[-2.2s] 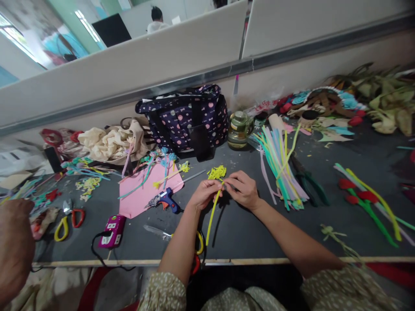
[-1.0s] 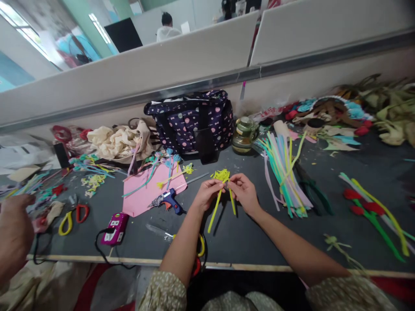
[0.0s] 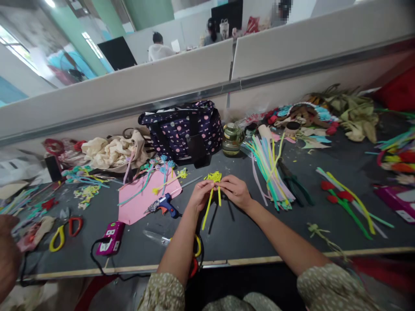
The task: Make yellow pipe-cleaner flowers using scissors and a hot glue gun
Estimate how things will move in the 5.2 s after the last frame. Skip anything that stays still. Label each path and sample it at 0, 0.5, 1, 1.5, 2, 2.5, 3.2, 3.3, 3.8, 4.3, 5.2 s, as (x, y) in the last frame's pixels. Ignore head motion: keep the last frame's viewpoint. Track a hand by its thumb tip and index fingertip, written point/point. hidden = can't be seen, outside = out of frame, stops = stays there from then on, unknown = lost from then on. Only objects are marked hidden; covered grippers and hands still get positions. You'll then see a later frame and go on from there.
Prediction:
yellow pipe cleaner: (211, 192) (213, 196) (221, 204) (214, 202) (212, 198) (213, 198) (211, 199) (211, 197) (211, 187) (206, 193) (212, 197)
left hand: (215, 184)/(215, 184) (218, 186)/(219, 188) (223, 193)/(223, 192) (223, 195)/(221, 197) (218, 192)/(217, 193) (219, 192)/(220, 194) (218, 192)/(218, 194) (217, 189)/(217, 192) (214, 183)/(213, 186) (207, 180)/(207, 183) (217, 188)/(218, 190)
right hand: (222, 187)/(215, 185) (219, 186)/(218, 187) (217, 186)/(221, 187) (226, 183)/(216, 182) (220, 184)/(219, 185) (221, 185)/(221, 185) (221, 188)/(224, 187) (221, 189)/(224, 187) (214, 188)/(217, 192) (213, 195)/(213, 201) (223, 184)/(222, 184)

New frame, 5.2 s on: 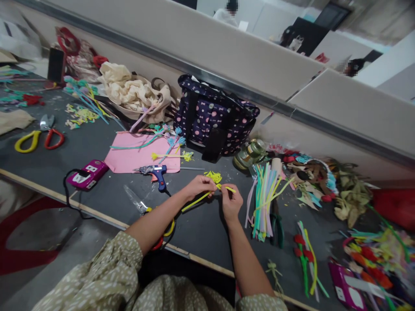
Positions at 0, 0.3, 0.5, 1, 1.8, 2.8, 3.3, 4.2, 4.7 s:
yellow pipe cleaner: (207, 194) (211, 197) (215, 196) (213, 196) stops
left hand: (218, 189)/(216, 191) (219, 193)/(217, 195) (219, 188)/(218, 196) (219, 188)/(217, 192) (218, 186)/(217, 188) (220, 191)/(219, 192) (221, 194)/(221, 194) (221, 195)/(219, 200) (221, 193)/(219, 197)

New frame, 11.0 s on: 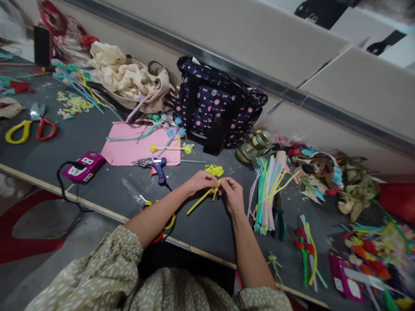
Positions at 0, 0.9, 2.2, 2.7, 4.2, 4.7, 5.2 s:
yellow pipe cleaner: (209, 191) (210, 187) (220, 186) (221, 186) (217, 188) (225, 194) (225, 191)
left hand: (221, 185)/(219, 188) (219, 177)/(217, 179) (219, 176)/(214, 183) (217, 180)/(216, 184) (217, 178)/(213, 183) (219, 177)/(215, 182) (220, 176)/(213, 184)

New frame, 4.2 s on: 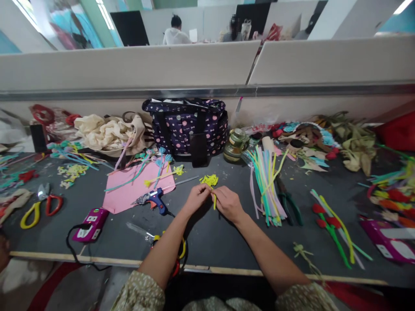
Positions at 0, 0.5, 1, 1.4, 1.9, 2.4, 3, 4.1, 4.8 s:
yellow pipe cleaner: (215, 199) (223, 202) (222, 198) (219, 200) (221, 197) (218, 201) (222, 203) (219, 196) (223, 203)

